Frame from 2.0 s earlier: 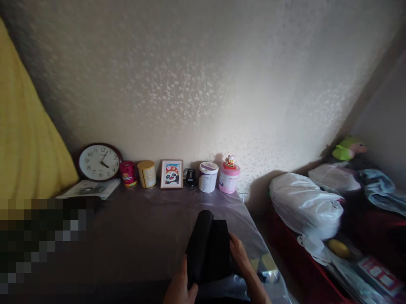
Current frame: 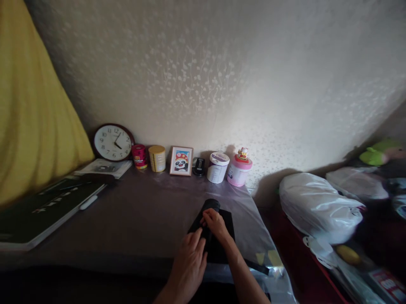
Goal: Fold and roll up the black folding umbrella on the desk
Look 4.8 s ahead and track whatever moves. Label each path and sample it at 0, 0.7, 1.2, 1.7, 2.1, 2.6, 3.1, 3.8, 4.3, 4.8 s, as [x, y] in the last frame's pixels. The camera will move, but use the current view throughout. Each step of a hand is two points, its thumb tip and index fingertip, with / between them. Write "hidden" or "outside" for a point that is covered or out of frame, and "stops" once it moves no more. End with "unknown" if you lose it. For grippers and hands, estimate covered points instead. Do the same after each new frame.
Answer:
left hand: [202, 253]/[206, 241] [196, 253]/[203, 232] [195, 254]/[200, 234] [198, 258]/[198, 233] [188, 268]/[195, 235] [188, 268]/[197, 234] [189, 265]/[197, 238] [192, 258]/[203, 236] [189, 259]/[199, 235] [192, 259]/[198, 233]
right hand: [204, 214]/[201, 217] [200, 224]/[195, 226] [206, 205]/[201, 206] [237, 221]/[231, 221] [226, 223]/[225, 223] [210, 212]/[211, 209] [201, 216]/[198, 220] [201, 228]/[195, 228] [206, 205]/[201, 204] [230, 220]/[226, 223]

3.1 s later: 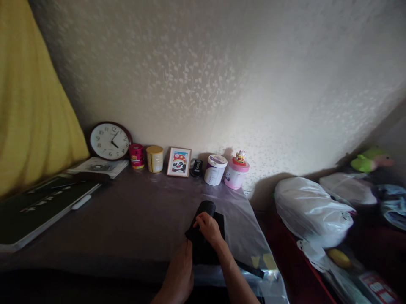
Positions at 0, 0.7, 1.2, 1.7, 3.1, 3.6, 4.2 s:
right hand: [198, 217]/[195, 221] [198, 230]/[192, 229] [204, 206]/[198, 205] [226, 221]/[222, 225] [201, 215]/[202, 212] [197, 217]/[193, 219] [198, 220]/[191, 219]

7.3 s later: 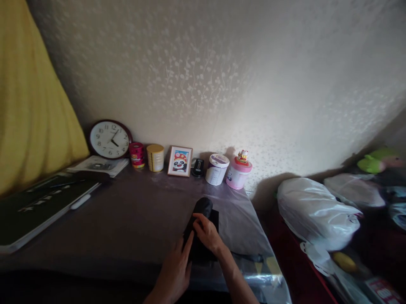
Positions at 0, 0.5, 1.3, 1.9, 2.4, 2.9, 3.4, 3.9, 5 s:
right hand: [196, 224]/[192, 216] [197, 217]/[190, 216] [222, 217]/[218, 221] [205, 220]/[207, 213] [197, 218]/[200, 209] [199, 219]/[196, 211] [196, 227]/[191, 220] [190, 233]/[185, 227] [216, 209]/[211, 209]

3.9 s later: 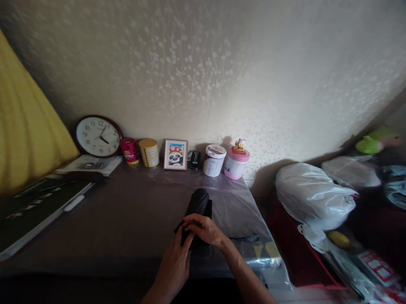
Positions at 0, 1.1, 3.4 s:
black folding umbrella: [197, 218] [197, 220] [190, 226]
left hand: [185, 249]/[194, 231] [185, 248]/[189, 225] [189, 264]/[187, 255]
right hand: [188, 227]/[183, 221] [215, 200]/[210, 200] unknown

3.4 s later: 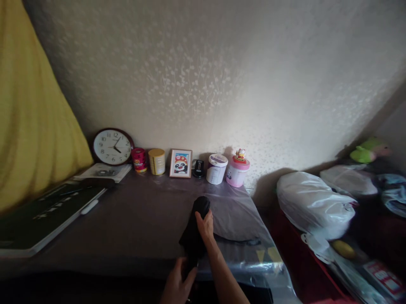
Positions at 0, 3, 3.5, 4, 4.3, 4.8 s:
black folding umbrella: [195, 230] [217, 236] [218, 238] [217, 238] [216, 237] [214, 232]
left hand: [195, 265]/[193, 257] [223, 282]/[216, 249] [218, 280]/[209, 248] [221, 281]/[214, 250] [206, 284]/[205, 241] unknown

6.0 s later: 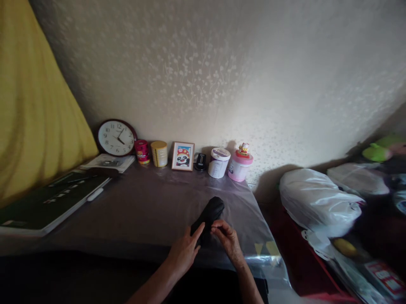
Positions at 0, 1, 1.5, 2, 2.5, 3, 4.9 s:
black folding umbrella: [207, 220] [205, 222] [201, 223] [201, 223] [205, 223] [198, 222] hidden
left hand: [195, 245]/[204, 224] [192, 249]/[195, 224] [185, 253]/[189, 225] [182, 253]/[191, 225] [182, 251]/[191, 226] [185, 241]/[184, 222] unknown
right hand: [213, 227]/[213, 228] [202, 217]/[200, 221] [207, 211]/[202, 207] [204, 219]/[195, 214] [240, 227]/[236, 223] [241, 228]/[236, 226] unknown

